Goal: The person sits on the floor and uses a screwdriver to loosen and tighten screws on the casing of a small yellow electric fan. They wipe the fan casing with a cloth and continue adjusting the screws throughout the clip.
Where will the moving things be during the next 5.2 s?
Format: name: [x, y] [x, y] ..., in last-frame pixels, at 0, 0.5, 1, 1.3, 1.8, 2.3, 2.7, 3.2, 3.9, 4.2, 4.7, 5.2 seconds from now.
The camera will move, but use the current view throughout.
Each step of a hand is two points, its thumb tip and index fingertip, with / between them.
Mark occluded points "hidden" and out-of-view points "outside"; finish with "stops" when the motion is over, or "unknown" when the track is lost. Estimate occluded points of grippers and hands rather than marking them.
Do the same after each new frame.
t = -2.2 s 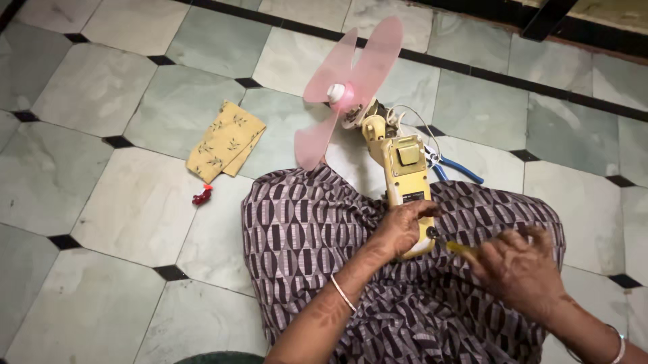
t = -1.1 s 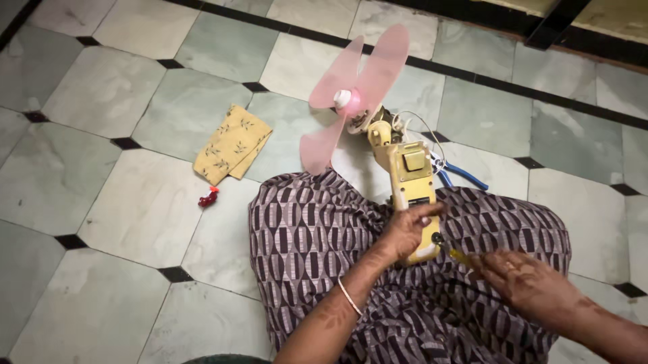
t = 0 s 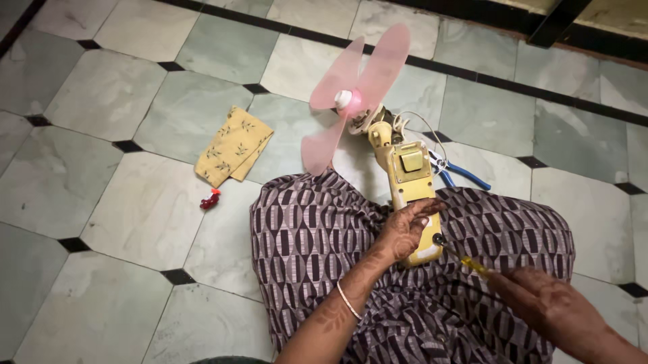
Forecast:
yellow-handled screwdriver: [472, 265] [459, 270] [464, 258] [459, 254] [458, 254] [458, 253] [460, 261] [411, 287] [441, 269] [472, 258] [468, 260] [452, 248]
right hand: [516, 306]/[482, 270] [485, 309]/[470, 275] [501, 298]/[469, 264] [512, 294]/[466, 254] [499, 286]/[466, 251] [474, 275]/[464, 255] [469, 271]/[478, 268] [423, 284]/[437, 282] [462, 285]/[453, 267] [489, 284]/[489, 263] [485, 283]/[483, 263] [482, 268]/[444, 248]

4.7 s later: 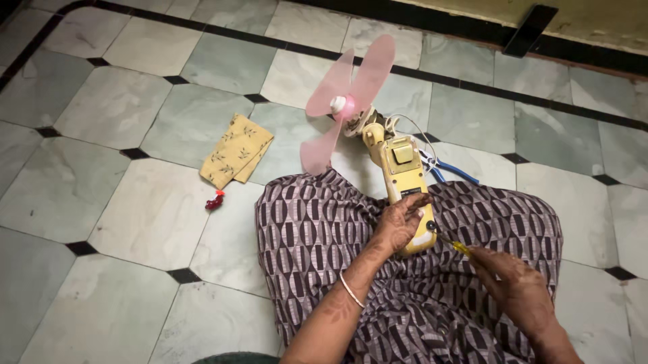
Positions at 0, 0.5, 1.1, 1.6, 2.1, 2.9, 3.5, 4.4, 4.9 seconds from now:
yellow-handled screwdriver: [460, 248] [444, 239] [446, 241] [445, 243] [456, 240] [458, 238] [446, 244] [446, 237] [451, 241]
left hand: [422, 213]/[426, 195] [415, 214]/[425, 199] [412, 214]/[419, 195] [421, 200]/[413, 197] [418, 202]/[412, 198] [424, 205]/[411, 200] stops
right hand: [477, 269]/[473, 250] [473, 256]/[437, 239] [448, 245]/[452, 238] [454, 259]/[452, 251] [459, 248]/[468, 236] [449, 236]/[458, 242] [460, 257]/[458, 249] [466, 257]/[461, 247] [459, 250]/[457, 246]

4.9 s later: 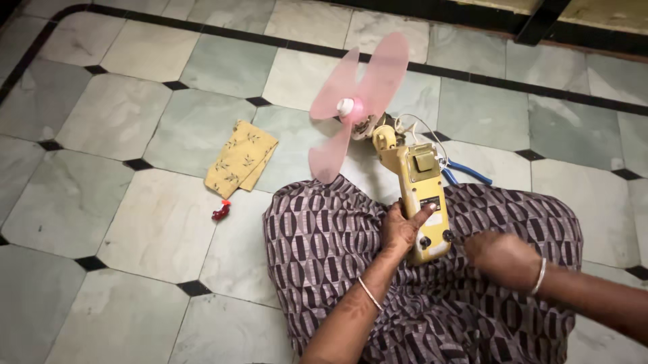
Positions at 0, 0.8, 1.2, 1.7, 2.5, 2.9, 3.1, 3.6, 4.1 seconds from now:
yellow electric fan with pink blades: [417, 166] [415, 164] [414, 151] [430, 116] [460, 105] [474, 115] [472, 118] [463, 115] [445, 131]
yellow-handled screwdriver: [465, 244] [464, 250] [487, 252] [505, 194] [543, 157] [576, 164] [570, 166] [554, 167] [544, 163]
left hand: [434, 207]/[419, 205] [432, 206]/[419, 203] [428, 191]/[427, 194] [428, 179]/[430, 177] [444, 219]/[434, 213] [395, 142]/[374, 148] [400, 137]/[368, 134] [397, 135]/[382, 128] [394, 126]/[354, 129]
right hand: [473, 253]/[471, 249] [470, 250]/[473, 261] [469, 263]/[466, 254] [503, 176]/[477, 187] [489, 161]/[540, 134] [543, 160]/[547, 158] [535, 168]/[541, 168] [517, 182]/[529, 174] [516, 163]/[520, 163]

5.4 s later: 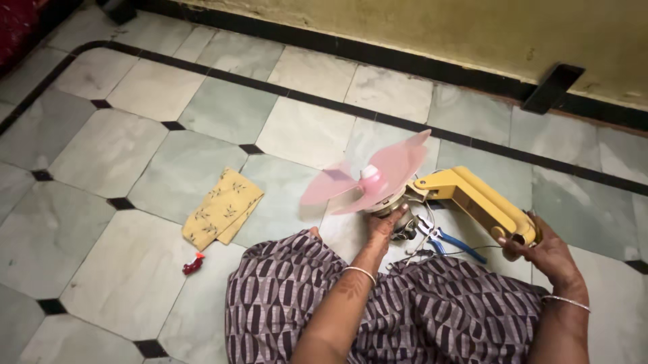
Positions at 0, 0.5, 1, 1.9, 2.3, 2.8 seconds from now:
yellow electric fan with pink blades: [450, 184] [448, 189] [437, 208] [434, 205] [451, 199] [481, 218]
yellow-handled screwdriver: [536, 226] [519, 227] hidden hidden hidden hidden
left hand: [406, 209]/[391, 197] [405, 207]/[387, 198] [400, 203]/[386, 193] [408, 202]/[364, 196] [407, 198]/[392, 186] [372, 265]/[366, 227]
right hand: [502, 241]/[527, 212] [492, 233]/[515, 224] [429, 254]/[440, 268] [457, 204]/[450, 214] [463, 204]/[453, 202] [491, 243]/[485, 238]

